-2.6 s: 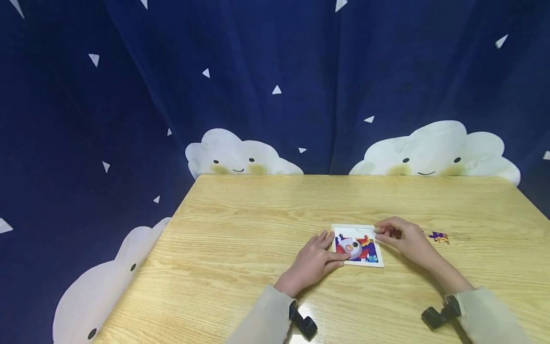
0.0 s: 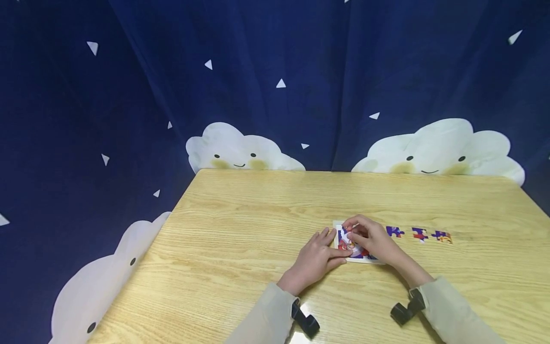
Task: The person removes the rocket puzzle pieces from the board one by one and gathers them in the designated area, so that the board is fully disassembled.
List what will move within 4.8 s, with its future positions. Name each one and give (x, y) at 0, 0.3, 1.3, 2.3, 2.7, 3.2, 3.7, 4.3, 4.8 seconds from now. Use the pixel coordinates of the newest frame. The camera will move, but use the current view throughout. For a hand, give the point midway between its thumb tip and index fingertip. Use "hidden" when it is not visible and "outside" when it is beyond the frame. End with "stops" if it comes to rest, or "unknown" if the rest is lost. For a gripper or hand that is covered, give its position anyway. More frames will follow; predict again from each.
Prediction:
purple and white puzzle piece: (345, 238) (346, 237) (374, 239) (400, 249) (400, 250) (400, 250) (400, 251) (399, 252) hidden
right hand: (347, 231) (348, 231) (377, 237) (403, 244) (403, 243) (402, 244) (402, 244) (402, 242) (383, 241)

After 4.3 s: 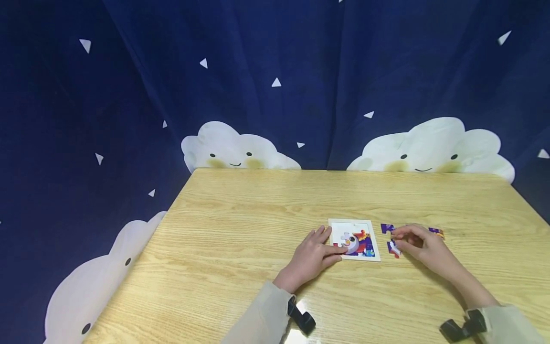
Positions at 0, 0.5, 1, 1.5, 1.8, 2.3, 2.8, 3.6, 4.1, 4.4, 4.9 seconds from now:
right hand: (396, 239) (378, 238) (359, 236) (355, 237) (357, 236) (357, 237) (359, 236) (359, 237) (359, 235) (360, 233) (370, 232)

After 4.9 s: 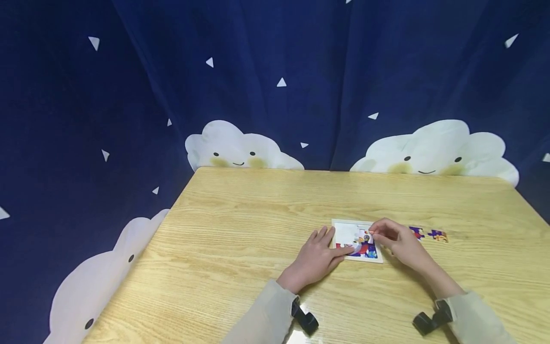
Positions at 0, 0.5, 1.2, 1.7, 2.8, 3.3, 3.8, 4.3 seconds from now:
white rocket window puzzle piece: (363, 236) (387, 240) (412, 246) (422, 248) (422, 251) (422, 251) (419, 251) hidden
right hand: (373, 233) (393, 235) (420, 241) (431, 244) (430, 246) (428, 246) (420, 242) (399, 242)

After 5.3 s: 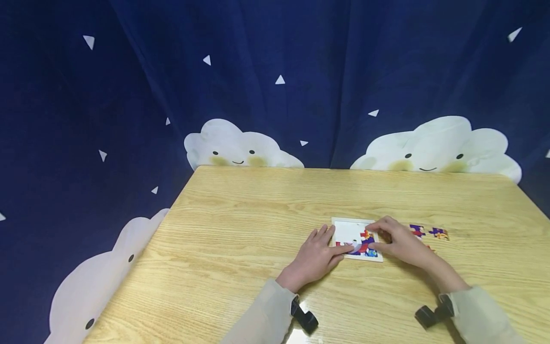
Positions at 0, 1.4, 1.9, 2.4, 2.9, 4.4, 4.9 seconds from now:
orange and purple puzzle piece: (368, 238) (367, 235) (369, 232) (378, 233) (394, 236) (449, 244) (450, 246)
right hand: (369, 237) (369, 232) (373, 228) (383, 229) (400, 232) (456, 243) (456, 245)

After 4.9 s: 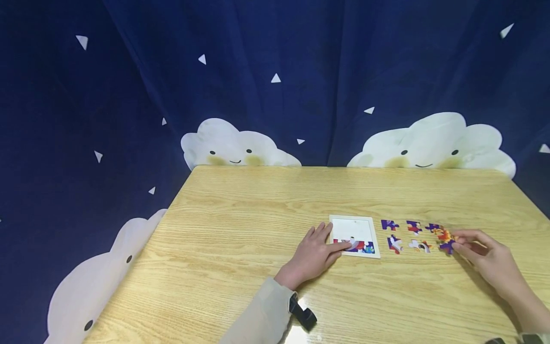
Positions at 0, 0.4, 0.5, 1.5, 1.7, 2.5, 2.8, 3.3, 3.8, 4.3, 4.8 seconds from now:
right hand: (452, 239) (452, 241) (451, 241) (450, 241) (444, 240) (383, 243) (370, 243) (349, 244) stops

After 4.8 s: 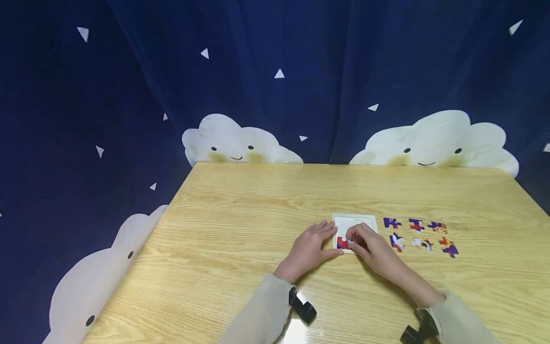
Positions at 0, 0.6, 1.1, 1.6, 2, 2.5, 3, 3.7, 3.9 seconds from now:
red corner puzzle piece: (343, 243) (344, 240) (354, 244) (369, 252) (383, 258) (398, 264) (402, 266) stops
right hand: (350, 241) (352, 237) (361, 241) (376, 249) (390, 254) (405, 261) stops

